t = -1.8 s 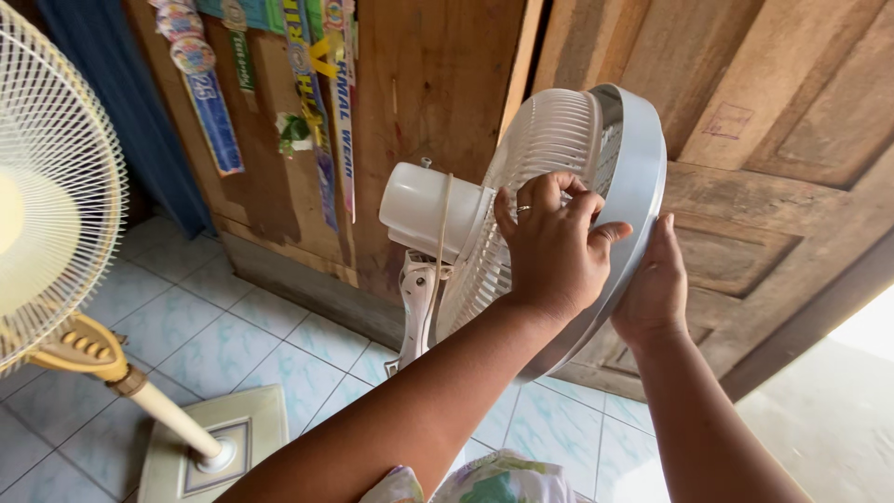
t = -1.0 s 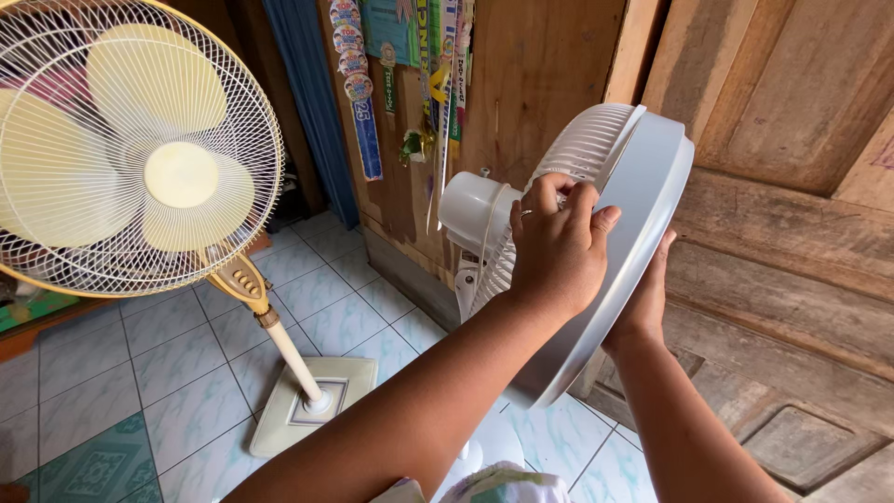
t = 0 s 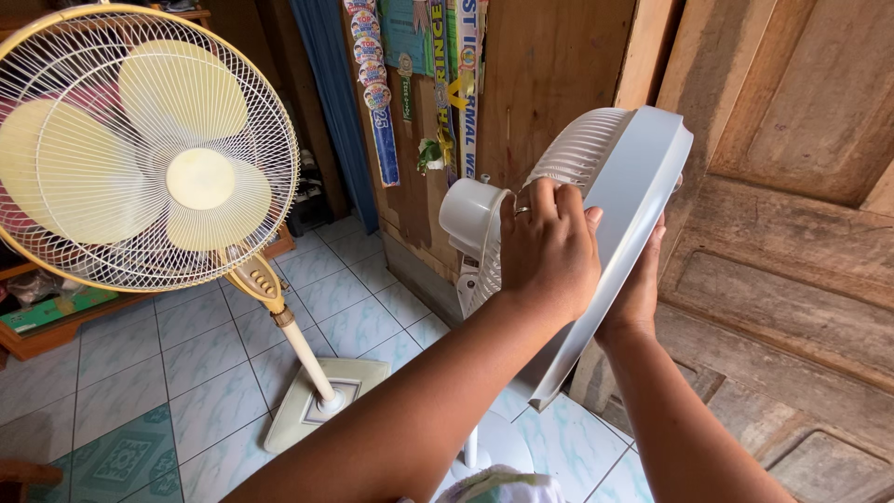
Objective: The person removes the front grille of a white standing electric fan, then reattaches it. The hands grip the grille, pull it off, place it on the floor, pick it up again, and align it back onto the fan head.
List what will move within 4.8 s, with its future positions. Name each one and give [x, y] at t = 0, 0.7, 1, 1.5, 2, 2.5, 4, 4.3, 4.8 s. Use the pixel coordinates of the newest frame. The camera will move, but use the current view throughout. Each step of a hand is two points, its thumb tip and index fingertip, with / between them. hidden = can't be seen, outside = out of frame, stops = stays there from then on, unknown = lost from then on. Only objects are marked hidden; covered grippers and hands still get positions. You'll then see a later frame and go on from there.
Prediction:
gray-rimmed front fan grille: [623, 249] [620, 243] [618, 244] [614, 245] [612, 240] [608, 240] [585, 224] [581, 232] [589, 240]
left hand: [595, 212]/[569, 207] [590, 229]/[565, 224] [588, 224]/[564, 218] [586, 223]/[559, 211] [618, 275]/[547, 186] [610, 322]/[542, 210] [538, 328]/[469, 263] [542, 342]/[468, 279] [546, 353]/[468, 311]
right hand: [666, 229]/[642, 199] [662, 226]/[636, 200] [662, 224]/[632, 203] [656, 225]/[638, 198] [652, 224]/[628, 201] [649, 226]/[621, 206] [596, 236]/[604, 232] [595, 229]/[600, 227] [644, 216]/[631, 219]

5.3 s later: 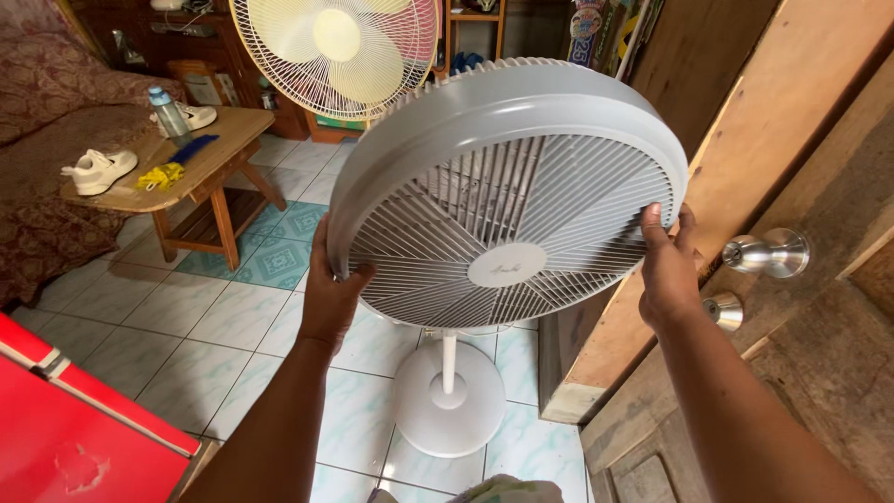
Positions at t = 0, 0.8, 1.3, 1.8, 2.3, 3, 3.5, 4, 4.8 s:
left hand: [374, 271]/[332, 214] [399, 295]/[334, 230] [392, 265]/[316, 240] [388, 259]/[315, 246] [381, 258]/[315, 245] [380, 255]/[311, 247] [386, 257]/[327, 247] [395, 264]/[321, 239] [395, 256]/[335, 238]
right hand: [656, 208]/[680, 209] [717, 184]/[670, 179] [694, 177]/[662, 188] [710, 167]/[652, 166] [709, 168]/[657, 177] [682, 211]/[641, 202] [686, 213]/[653, 196] [683, 241]/[649, 226] [582, 282]/[549, 282]

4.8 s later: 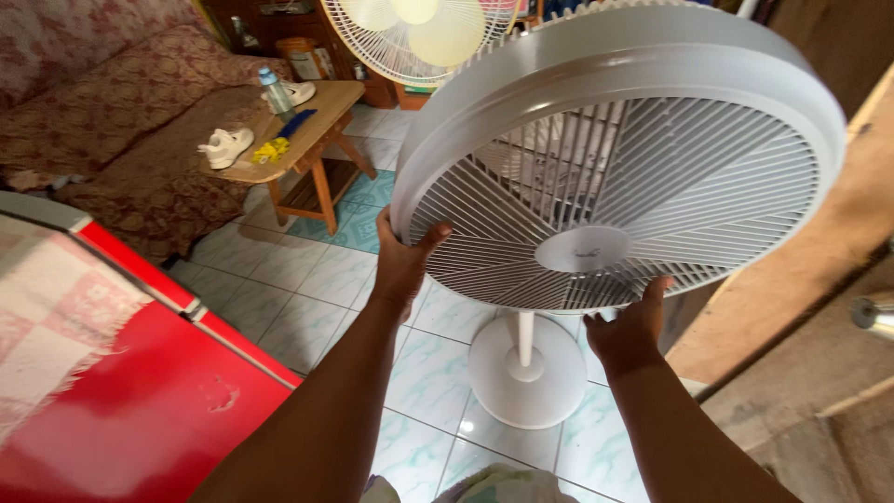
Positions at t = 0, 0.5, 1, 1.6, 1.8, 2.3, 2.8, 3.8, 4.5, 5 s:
gray-rimmed front fan grille: [603, 182] [609, 167] [608, 141] [608, 138] [626, 169] [589, 187] [598, 200] [523, 155] [500, 126] [500, 123]
left hand: [452, 227]/[399, 206] [459, 213]/[413, 187] [472, 208]/[443, 147] [468, 113]/[505, 128] [472, 110]/[524, 129] [465, 119]/[528, 136] [479, 121]/[535, 146] [478, 111]/[547, 128] [458, 98]/[530, 86] [458, 105]/[531, 95]
right hand: [674, 269]/[633, 265] [620, 261]/[596, 264] [623, 225]/[615, 223] [598, 197]/[602, 196] [577, 202]/[584, 188] [558, 182]/[577, 175] [557, 198]/[578, 193] [515, 152]/[542, 159] [505, 125]/[529, 125] [504, 126]/[527, 126]

